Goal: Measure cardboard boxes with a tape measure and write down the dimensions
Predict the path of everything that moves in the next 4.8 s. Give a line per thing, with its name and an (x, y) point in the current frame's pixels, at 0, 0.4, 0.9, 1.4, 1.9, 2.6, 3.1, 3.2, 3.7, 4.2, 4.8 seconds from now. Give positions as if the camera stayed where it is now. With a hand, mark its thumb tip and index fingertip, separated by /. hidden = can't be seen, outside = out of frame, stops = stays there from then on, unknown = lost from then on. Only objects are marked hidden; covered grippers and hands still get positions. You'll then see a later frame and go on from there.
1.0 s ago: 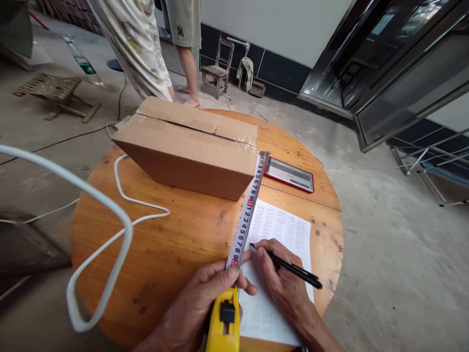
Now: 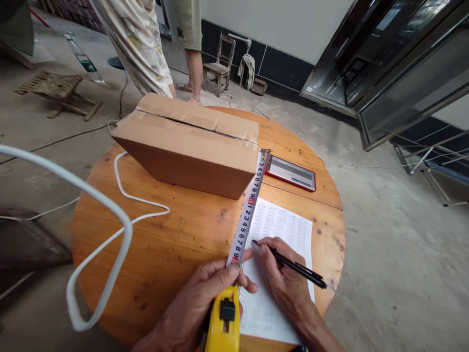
left hand: (239, 265)/(251, 259) (239, 265)/(252, 272) (240, 265)/(250, 279) (240, 264)/(251, 279) (239, 265)/(252, 273) (239, 263)/(252, 267) (239, 265)/(249, 277) (239, 265)/(250, 276) (239, 265)/(249, 284) (240, 264)/(251, 281) (240, 263)/(247, 284)

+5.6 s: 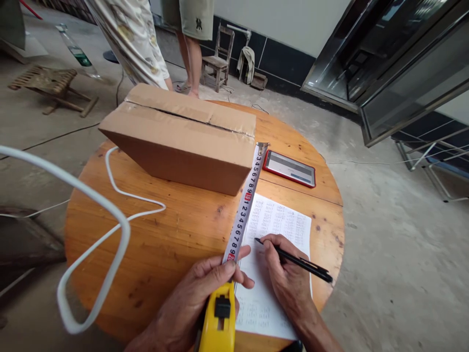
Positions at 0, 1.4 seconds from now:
black pen: (295, 259) (312, 258)
right hand: (267, 244)/(260, 246) (284, 237)/(278, 231)

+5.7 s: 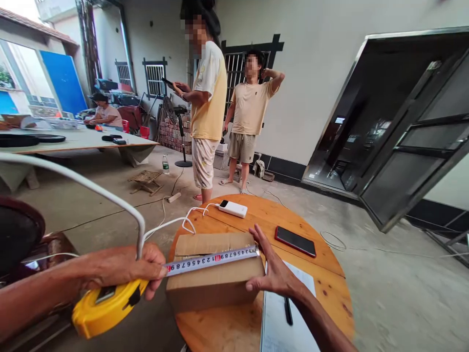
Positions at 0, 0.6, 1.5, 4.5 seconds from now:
yellow tape measure: (111, 303) (135, 271) (146, 336) hidden
black pen: (287, 307) (287, 307) (287, 307) (330, 285)
brown cardboard box: (215, 272) (228, 264) (244, 254) (232, 212)
left hand: (172, 270)/(157, 291) (181, 255)/(170, 268) (181, 288)/(175, 323) unknown

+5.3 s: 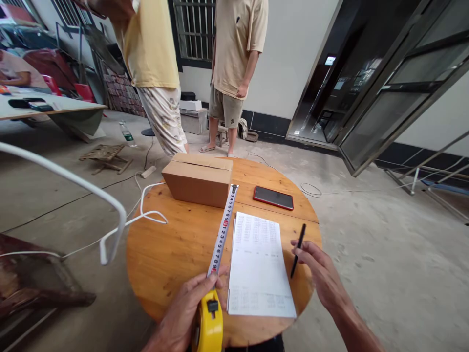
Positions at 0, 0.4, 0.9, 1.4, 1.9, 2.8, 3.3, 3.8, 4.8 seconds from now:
yellow tape measure: (210, 315) (216, 310) (216, 292) (221, 275) (220, 270) stops
black pen: (298, 250) (311, 254) (314, 270) (283, 252) (278, 254) (275, 259) stops
left hand: (218, 271)/(223, 286) (225, 268)/(226, 284) (225, 256)/(228, 270) (233, 243)/(235, 258) stops
right hand: (297, 248)/(296, 252) (302, 250)/(304, 251) (293, 256)/(290, 259) (261, 239)/(258, 242) (255, 240)/(253, 246) (254, 241)/(250, 246) (252, 241)/(249, 248) stops

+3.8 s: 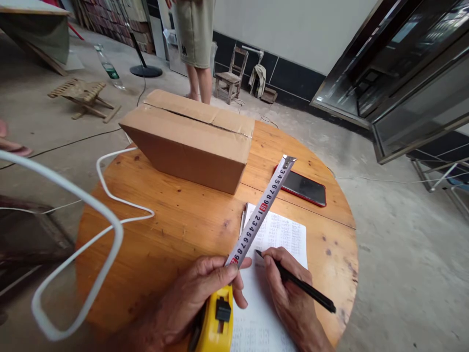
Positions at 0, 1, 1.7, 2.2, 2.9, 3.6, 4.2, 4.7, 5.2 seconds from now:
black pen: (296, 281) (294, 282) (297, 281) (300, 281) (308, 279) (301, 277) (299, 276) (304, 278) (303, 277)
right hand: (267, 259)/(262, 265) (265, 259)/(262, 268) (268, 257)/(263, 264) (269, 258)/(264, 265) (276, 256)/(271, 262) stops

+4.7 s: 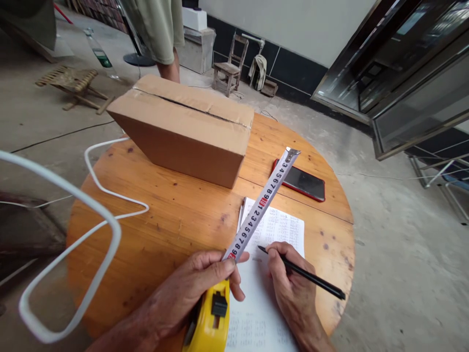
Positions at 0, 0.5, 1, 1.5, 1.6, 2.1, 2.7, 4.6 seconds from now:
yellow tape measure: (215, 309) (215, 309) (215, 309) (216, 308) (216, 308) (215, 308) (216, 308) (198, 323)
black pen: (302, 272) (301, 272) (306, 272) (301, 269) (300, 269) (302, 270) (320, 274) (290, 282)
left hand: (237, 259)/(243, 291) (236, 259)/(242, 289) (237, 259)/(243, 288) (237, 258)/(244, 288) (237, 258)/(244, 287) (237, 258)/(244, 288) (237, 259)/(244, 287) (231, 270)/(236, 295)
right hand: (272, 251)/(265, 256) (272, 250)/(265, 258) (276, 251)/(270, 256) (272, 249)/(267, 256) (272, 249)/(267, 256) (273, 249)/(267, 257) (288, 249)/(281, 248) outside

